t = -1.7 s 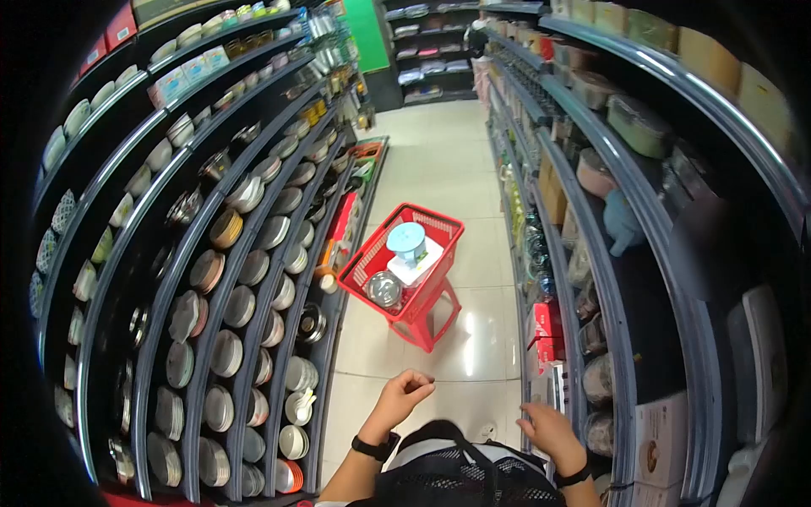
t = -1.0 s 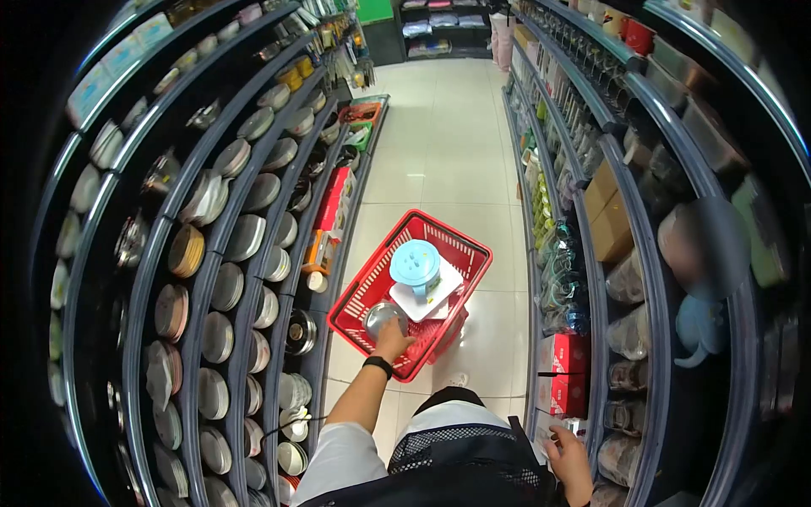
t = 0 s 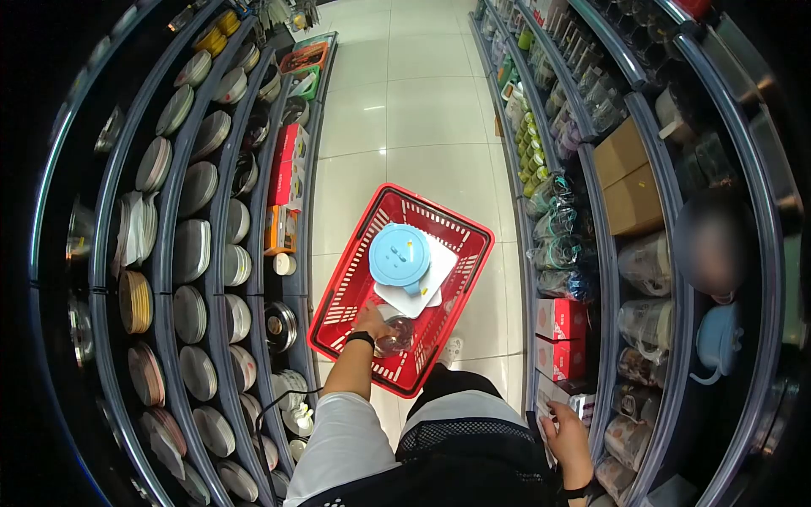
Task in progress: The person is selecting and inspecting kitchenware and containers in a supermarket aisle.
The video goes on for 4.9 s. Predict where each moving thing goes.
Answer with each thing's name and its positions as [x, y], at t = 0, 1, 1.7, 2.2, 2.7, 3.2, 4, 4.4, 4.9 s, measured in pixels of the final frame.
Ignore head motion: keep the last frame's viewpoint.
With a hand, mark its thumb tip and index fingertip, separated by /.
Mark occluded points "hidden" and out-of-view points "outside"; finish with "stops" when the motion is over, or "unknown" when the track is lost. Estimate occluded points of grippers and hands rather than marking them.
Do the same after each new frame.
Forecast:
beige steel-lined bowl with clear lid and handle: [394, 335] [490, 389] outside outside outside outside [642, 504] [679, 468] [687, 457]
left hand: [396, 334]/[368, 300] [493, 384]/[507, 356] outside outside outside outside outside/[666, 488] [703, 463]/[707, 441] [704, 453]/[715, 434]
right hand: [542, 417]/[550, 402] [548, 431]/[572, 401] outside outside outside outside outside [668, 497]/[667, 493] [682, 482]/[682, 479]

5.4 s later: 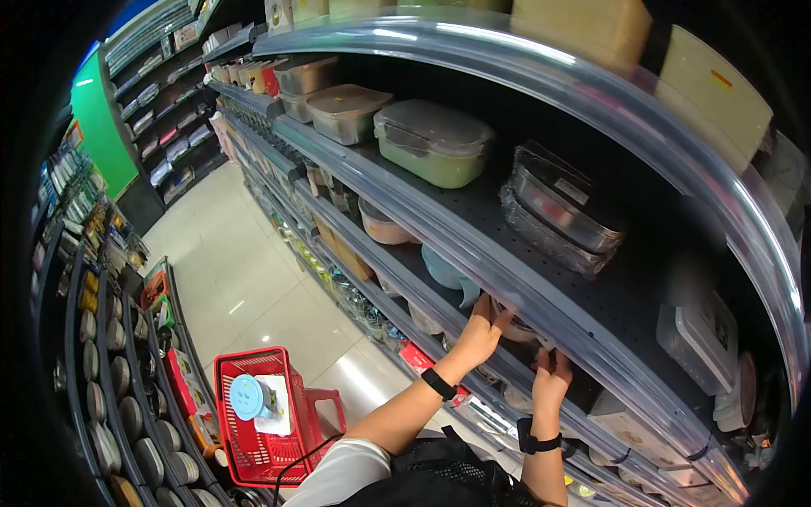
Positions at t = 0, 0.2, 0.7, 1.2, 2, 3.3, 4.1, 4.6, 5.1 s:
light blue lidded bowl with handle: [250, 397] [250, 397] [250, 397] [249, 396] [241, 389] [590, 383] [580, 371] [584, 361] [588, 369]
left hand: [509, 310]/[494, 286] [506, 308]/[491, 285] [427, 353]/[420, 346] [263, 402]/[259, 412] [258, 400]/[260, 400] [571, 400]/[566, 398] [574, 412]/[576, 402] [476, 410]/[475, 404] [266, 394]/[267, 395]
right hand: [541, 348]/[549, 337] [537, 348]/[545, 337] [541, 356]/[549, 344] [401, 369]/[399, 362] [350, 371]/[346, 361] [582, 417]/[610, 396] [581, 387]/[599, 371] [594, 386]/[605, 365] [526, 387]/[533, 365]

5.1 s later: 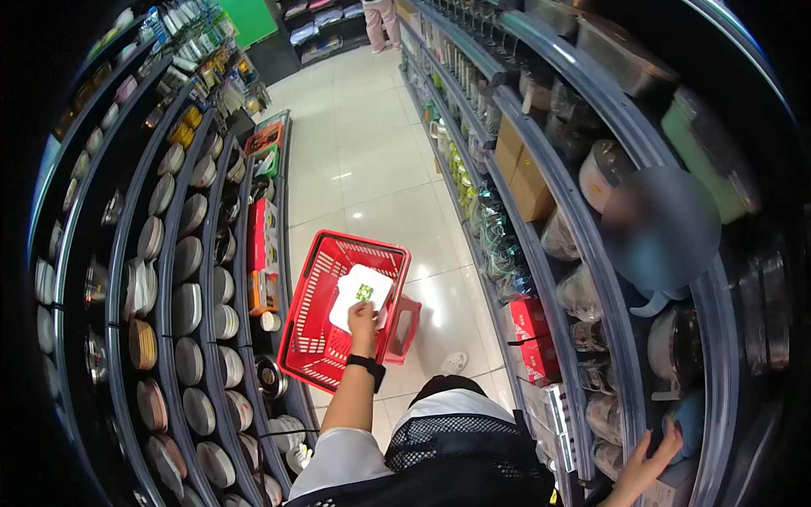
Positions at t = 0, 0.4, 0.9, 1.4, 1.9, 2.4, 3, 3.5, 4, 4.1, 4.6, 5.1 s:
large clear food container with white lid: [361, 299] [361, 301] [367, 298] [359, 292] [393, 292] [561, 463] outside hidden hidden hidden hidden hidden
left hand: [369, 298]/[368, 299] [354, 315]/[356, 321] [358, 313]/[360, 315] [349, 303]/[353, 301] [359, 300]/[371, 289] [536, 438]/[572, 412] outside unknown
right hand: [651, 434]/[670, 419] [578, 372]/[589, 353] [527, 337]/[533, 319] [511, 327]/[516, 309] [486, 349]/[513, 313] [553, 494]/[599, 477] outside unknown

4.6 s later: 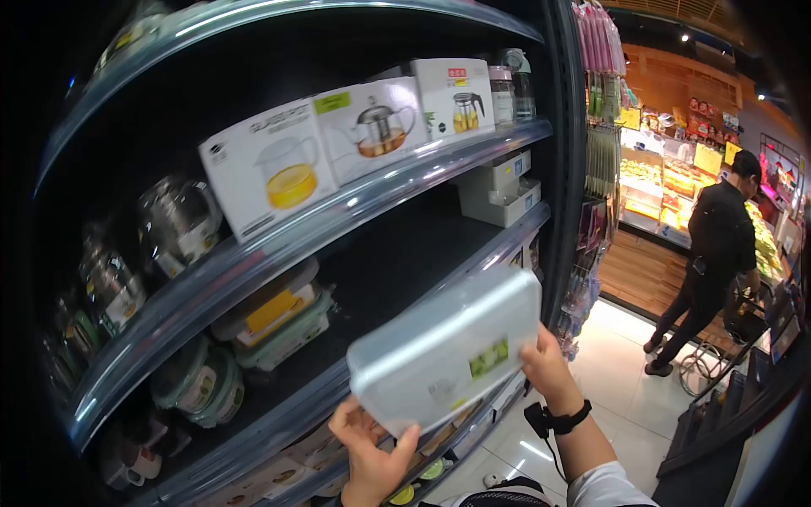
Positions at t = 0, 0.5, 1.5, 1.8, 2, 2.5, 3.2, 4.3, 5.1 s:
large clear food container with white lid: [446, 349] [428, 233] stops
left hand: [419, 428]/[360, 395] [446, 272]/[392, 245] [432, 266]/[404, 249] [431, 267]/[405, 250] [427, 270]/[414, 258] [411, 430]/[400, 414] unknown
right hand: [515, 343]/[508, 313] [481, 205]/[479, 202] [456, 236]/[467, 208] [457, 235]/[467, 206] [460, 234]/[468, 206] [422, 297]/[417, 280] outside outside unknown

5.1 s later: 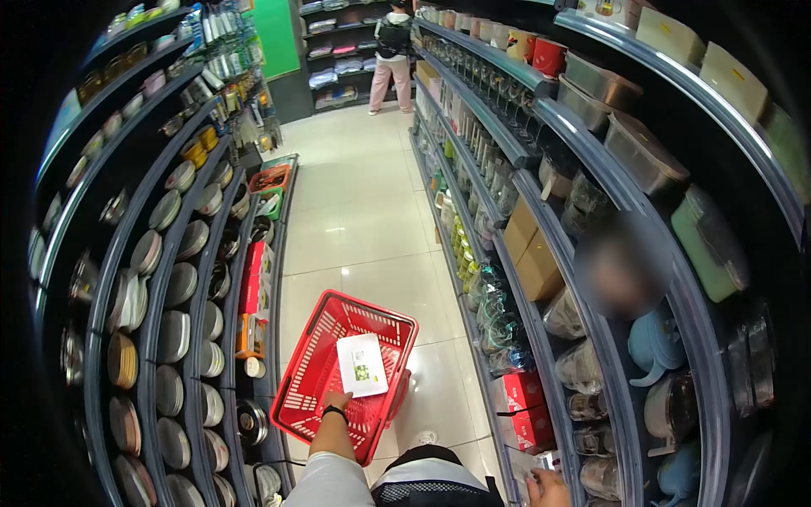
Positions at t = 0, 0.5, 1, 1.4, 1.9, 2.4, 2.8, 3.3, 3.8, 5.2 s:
smaller clear food container with white lid: [362, 365] [362, 364] [362, 366] [363, 361] [434, 477] outside hidden hidden hidden hidden
left hand: [353, 388]/[328, 388] [365, 383]/[344, 384] [365, 389]/[352, 391] [361, 378]/[357, 376] [409, 378]/[398, 364] outside unknown
right hand: [534, 480]/[534, 469] [516, 477]/[518, 469] [508, 476]/[510, 469] [499, 477]/[507, 468] outside unknown

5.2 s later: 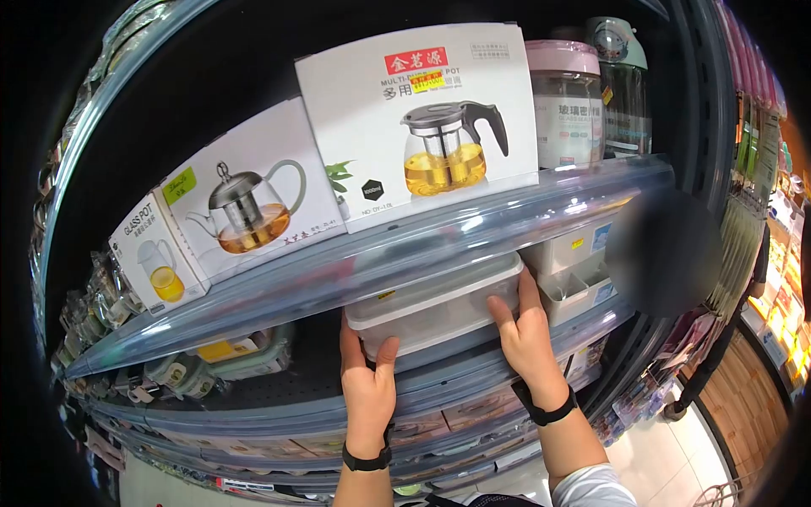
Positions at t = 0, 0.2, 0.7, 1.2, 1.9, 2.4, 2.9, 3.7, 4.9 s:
smaller clear food container with white lid: [435, 299] [435, 297] [434, 303] [430, 279] [430, 279] hidden hidden hidden hidden
left hand: [389, 335]/[357, 305] [389, 335]/[355, 306] [393, 335]/[351, 308] [333, 441]/[313, 425] outside outside outside outside [109, 435]/[108, 433]
right hand: [487, 295]/[516, 255] [487, 297]/[515, 257] [487, 304]/[515, 267] [507, 293]/[525, 265] outside outside outside/[178, 505] [173, 478]/[170, 472] [111, 430]/[108, 426]

